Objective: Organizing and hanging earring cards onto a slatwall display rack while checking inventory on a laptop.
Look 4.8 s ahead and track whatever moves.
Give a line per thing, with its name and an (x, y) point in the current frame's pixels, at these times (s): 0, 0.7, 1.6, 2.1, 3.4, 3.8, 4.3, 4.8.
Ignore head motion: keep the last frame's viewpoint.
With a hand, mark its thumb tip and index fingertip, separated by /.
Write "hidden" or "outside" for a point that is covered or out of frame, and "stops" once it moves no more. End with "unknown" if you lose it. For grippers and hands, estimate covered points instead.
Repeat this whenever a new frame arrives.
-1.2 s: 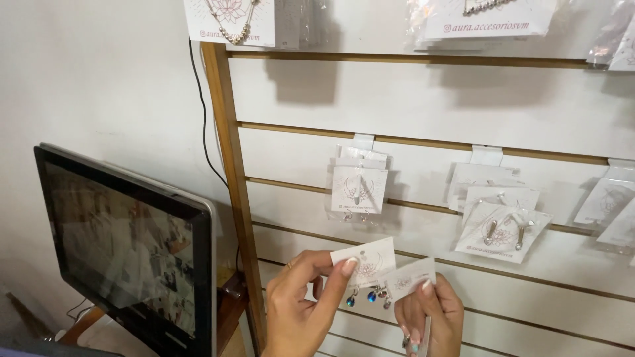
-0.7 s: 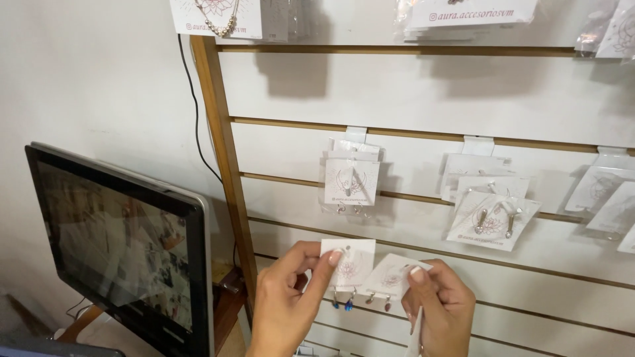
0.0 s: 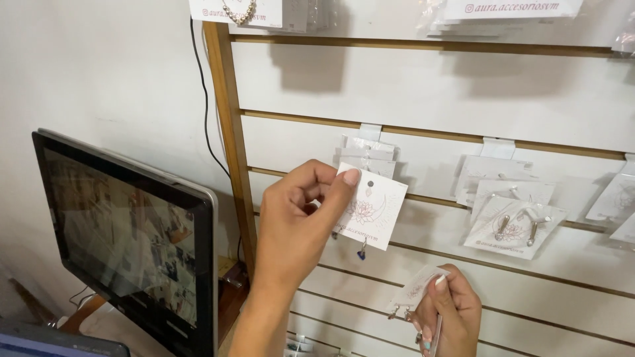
white card with blue drop earrings: (369, 208) (361, 184) (361, 191) hidden hidden hidden hidden hidden
white card with dark purple heart earrings: (417, 289) (413, 293) (386, 283) (361, 217) (359, 195) (359, 195) hidden hidden
white card with lilac crystal earrings: (435, 337) (436, 332) (410, 338) (384, 280) (376, 266) (353, 293) (364, 206) (358, 215)
left hand: (351, 173)/(344, 205) (346, 166)/(351, 178) (367, 277)/(359, 252) (340, 194)/(342, 180) (310, 202)/(287, 190) (333, 291)/(331, 292) (335, 178)/(321, 211) (337, 180)/(318, 215)
right hand: (440, 276)/(423, 286) (436, 281)/(423, 298) (403, 274)/(402, 292) (380, 192)/(394, 232) (391, 199)/(394, 210) (398, 260)/(393, 256) (388, 181)/(427, 181) (388, 188)/(431, 196)

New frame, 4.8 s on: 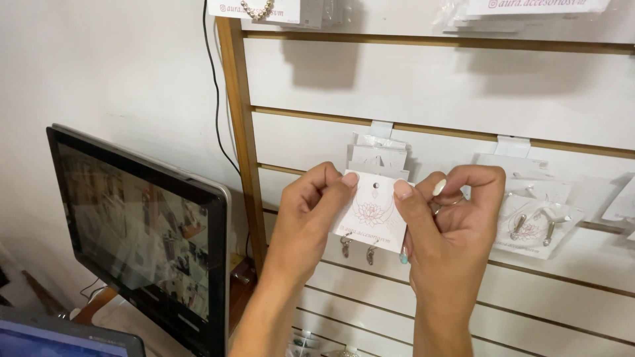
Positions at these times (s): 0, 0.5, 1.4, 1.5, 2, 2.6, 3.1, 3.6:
white card with lilac crystal earrings: (373, 211) (379, 210) (375, 192) (373, 193) (374, 196) (379, 195) (382, 195) (384, 197)
left hand: (352, 176)/(333, 211) (361, 175)/(333, 208) (331, 180)/(333, 183) (342, 189)/(344, 186) (349, 183)/(348, 182) (365, 241)/(364, 228) (360, 239)/(358, 233) (361, 246)/(362, 237)
right hand: (404, 184)/(449, 193) (408, 184)/(456, 188) (411, 199)/(411, 195) (407, 199)/(407, 195) (413, 191)/(405, 189) (372, 245)/(384, 228) (381, 243)/(377, 240) (382, 250)/(379, 241)

